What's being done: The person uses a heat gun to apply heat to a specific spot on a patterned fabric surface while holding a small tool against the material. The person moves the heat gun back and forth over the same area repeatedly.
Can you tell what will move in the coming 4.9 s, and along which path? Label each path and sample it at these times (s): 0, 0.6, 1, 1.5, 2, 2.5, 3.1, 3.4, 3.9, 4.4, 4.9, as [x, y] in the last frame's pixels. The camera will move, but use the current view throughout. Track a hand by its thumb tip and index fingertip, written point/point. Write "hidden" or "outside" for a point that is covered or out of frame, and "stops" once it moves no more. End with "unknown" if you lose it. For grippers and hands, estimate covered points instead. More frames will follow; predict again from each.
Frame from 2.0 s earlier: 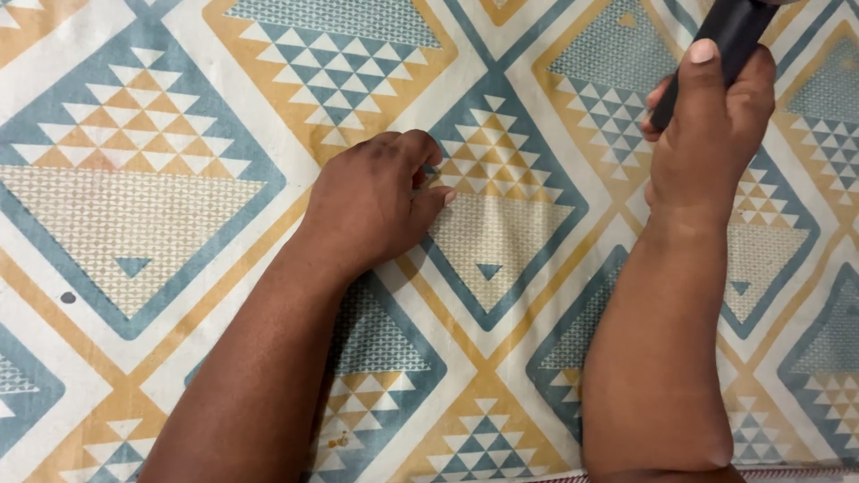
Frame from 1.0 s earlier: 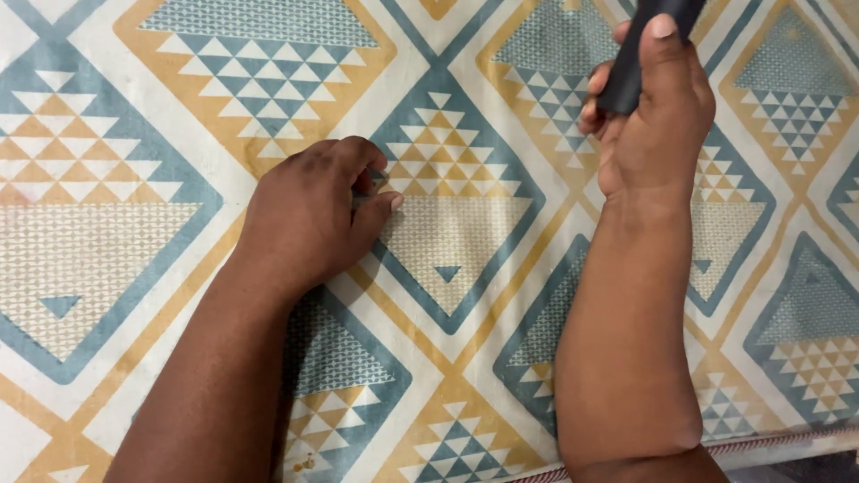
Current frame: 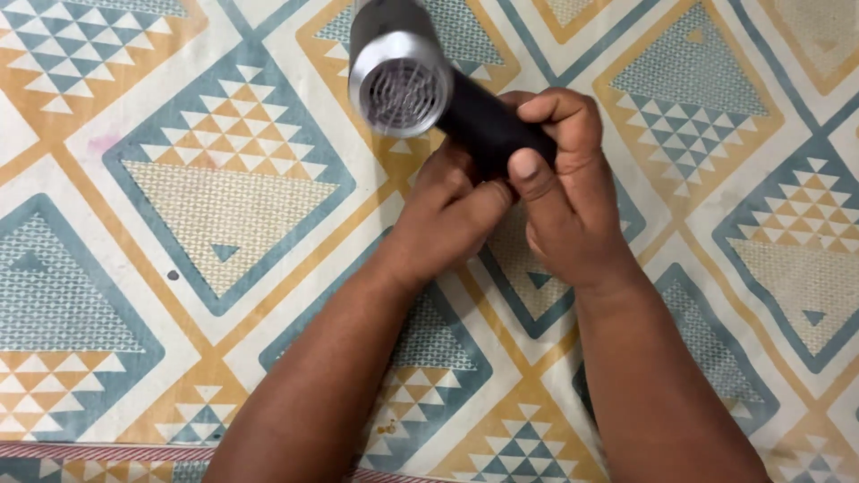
black handheld vacuum with silver end cap: [419, 78] [216, 13] [163, 2] [416, 37] [120, 15] [449, 45] [114, 61] [263, 30] [456, 56] [72, 45] [241, 28]
left hand: [516, 190]/[518, 133] [315, 73]/[281, 43] [267, 50]/[239, 50] [445, 134]/[423, 83] [220, 40]/[210, 45] [479, 154]/[460, 109] [167, 45]/[160, 49] [329, 59]/[308, 61] [481, 157]/[456, 114] [168, 67]/[123, 47] [279, 46]/[234, 7]
right hand: [526, 155]/[527, 120] [482, 165]/[486, 108] [477, 167]/[482, 134] [480, 174]/[485, 140] [474, 178]/[479, 144] [474, 176]/[478, 146] [475, 179]/[481, 147] [473, 180]/[480, 147] [481, 178]/[484, 149] [486, 178]/[489, 146] [486, 176]/[489, 143]

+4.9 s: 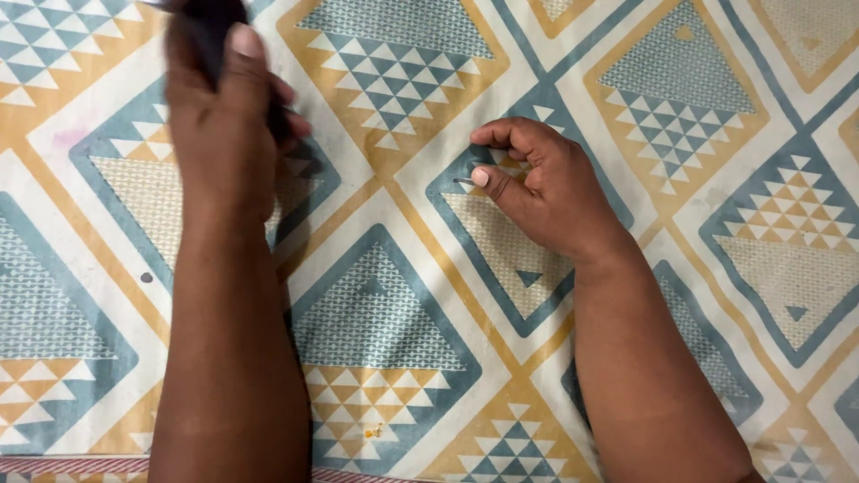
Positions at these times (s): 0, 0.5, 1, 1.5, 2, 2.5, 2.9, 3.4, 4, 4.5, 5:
black handheld vacuum with silver end cap: [212, 20] [448, 78] [440, 62] outside outside [90, 46] [282, 62] [27, 75] [202, 60] [306, 74] [405, 98]
left hand: [253, 39]/outside [457, 179]/[435, 112] [405, 169]/[395, 109] outside [75, 98]/outside [176, 86]/[100, 44] [327, 125]/[285, 64] [123, 93]/[77, 62] [262, 84]/[216, 45] [356, 131]/[320, 82] [427, 179]/[401, 120]
right hand: [474, 174]/[477, 140] [471, 184]/[477, 151] [478, 181]/[478, 147] [472, 182]/[474, 150] [477, 177]/[477, 150] [474, 178]/[474, 145] [474, 175]/[474, 143] [473, 172]/[473, 141] [472, 173]/[472, 140] [452, 188]/[453, 148] [414, 242]/[415, 155]

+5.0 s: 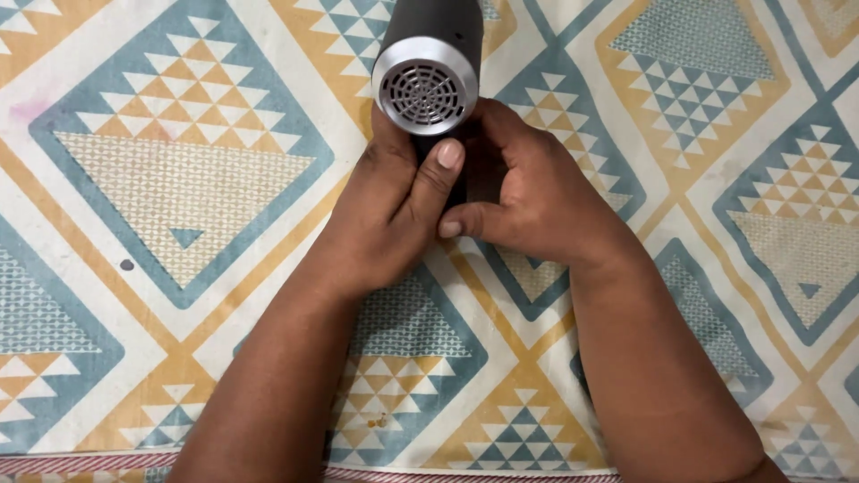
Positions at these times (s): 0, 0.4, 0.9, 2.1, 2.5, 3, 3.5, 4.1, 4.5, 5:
black handheld vacuum with silver end cap: [432, 56] [580, 39] [819, 62] [684, 44] [648, 41] [619, 34] [597, 28] [441, 80] [643, 16] [625, 23]
left hand: [454, 145]/[423, 82] [483, 204]/[473, 113] [443, 200]/[439, 138] [448, 205]/[442, 142] [447, 205]/[441, 142] [451, 206]/[446, 141] [456, 217]/[456, 150] [493, 329]/[530, 251] [472, 244]/[483, 203] [178, 23]/outside
right hand: [438, 214]/[437, 122] [552, 114]/[553, 90] [816, 135]/[800, 161] [635, 86]/[651, 78] [605, 85]/[613, 74] [604, 63]/[606, 36] [572, 73]/[574, 49] [499, 162]/[490, 121] [628, 46]/[632, 29] [585, 78]/[594, 61]

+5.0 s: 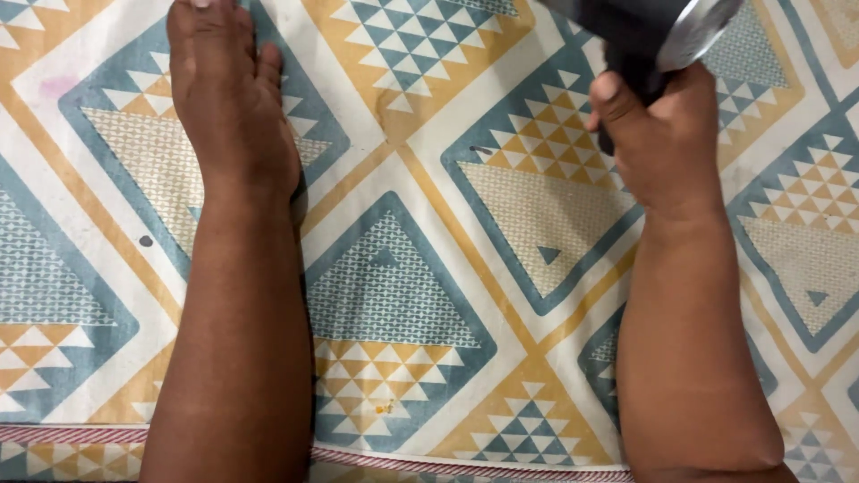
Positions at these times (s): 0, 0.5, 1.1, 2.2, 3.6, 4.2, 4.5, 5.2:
black handheld vacuum with silver end cap: [642, 27] [505, 74] [708, 151] [538, 114] [666, 38] [650, 36] [619, 36] [644, 33]
left hand: [199, 14]/outside [167, 23]/outside [204, 24]/outside [218, 31]/outside [221, 35]/[264, 7] [225, 37]/[264, 3] [261, 29]/[288, 3] [269, 35]/[319, 42]
right hand: [601, 80]/[608, 65] [519, 165]/[529, 144] [717, 245]/[710, 219] [555, 214]/[589, 210] [630, 61]/[640, 49] [617, 61]/[620, 41] [588, 75]/[586, 59] [614, 55]/[608, 50]

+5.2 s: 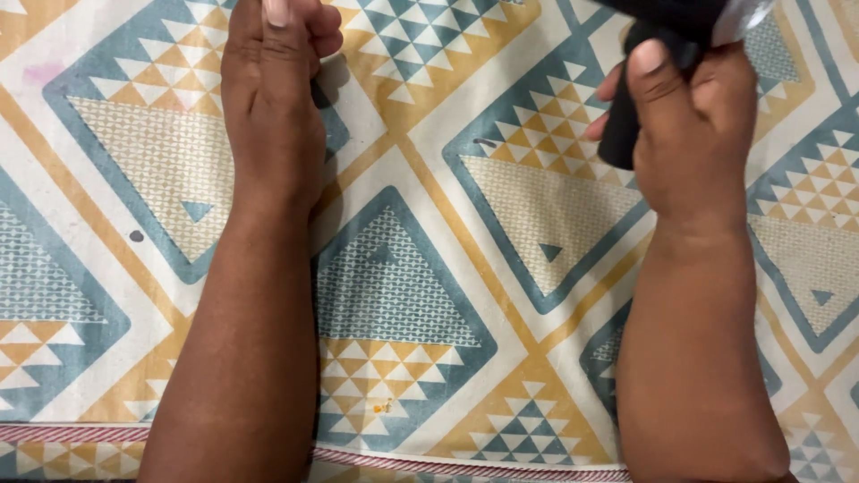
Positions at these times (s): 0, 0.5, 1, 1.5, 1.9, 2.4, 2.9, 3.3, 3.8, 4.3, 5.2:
black handheld vacuum with silver end cap: [671, 20] [562, 32] [595, 28] [500, 46] [603, 66] [652, 174] [537, 139] [469, 108] [351, 22] outside outside
left hand: [273, 12]/[326, 22] [267, 8]/[319, 11] [398, 73]/[389, 50] [463, 222]/[474, 121] [488, 281]/[520, 180] [516, 379]/[559, 277] [535, 352]/[546, 264] [540, 278]/[549, 215] [373, 103]/[423, 100] outside outside
right hand: [639, 43]/[631, 38] [548, 92]/[547, 85] [564, 89]/[555, 66] [545, 156]/[515, 122] [655, 171]/[612, 119] [703, 282]/[667, 233] [589, 258]/[563, 213] [524, 207]/[513, 152] [565, 203]/[551, 118] [545, 193]/[544, 117] [520, 194]/[519, 144]

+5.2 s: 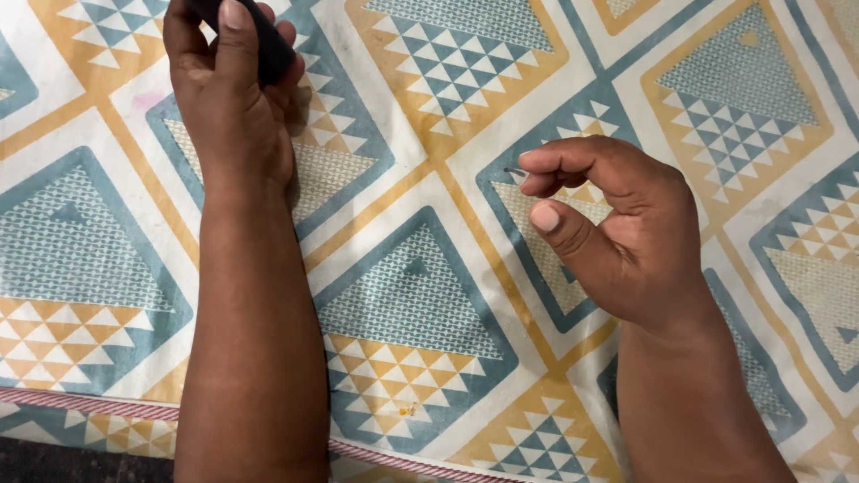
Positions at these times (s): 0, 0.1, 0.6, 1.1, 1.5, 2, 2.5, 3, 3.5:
black handheld vacuum with silver end cap: [262, 38] [274, 46] [206, 38] [206, 75] [208, 100] [227, 71] [233, 38] [185, 34] [203, 34]
left hand: [228, 12]/outside [239, 14]/outside [214, 76]/[223, 61] [220, 131]/[242, 103] [210, 152]/[241, 110] [239, 117]/[254, 77] [249, 73]/[254, 65] [145, 35]/[175, 29] [154, 31]/[190, 19]
right hand: [532, 213]/[533, 170] [533, 211]/[535, 168] [543, 201]/[544, 158] [548, 198]/[551, 153] [550, 197]/[552, 150] [548, 191]/[550, 150] [548, 184]/[552, 152] stops

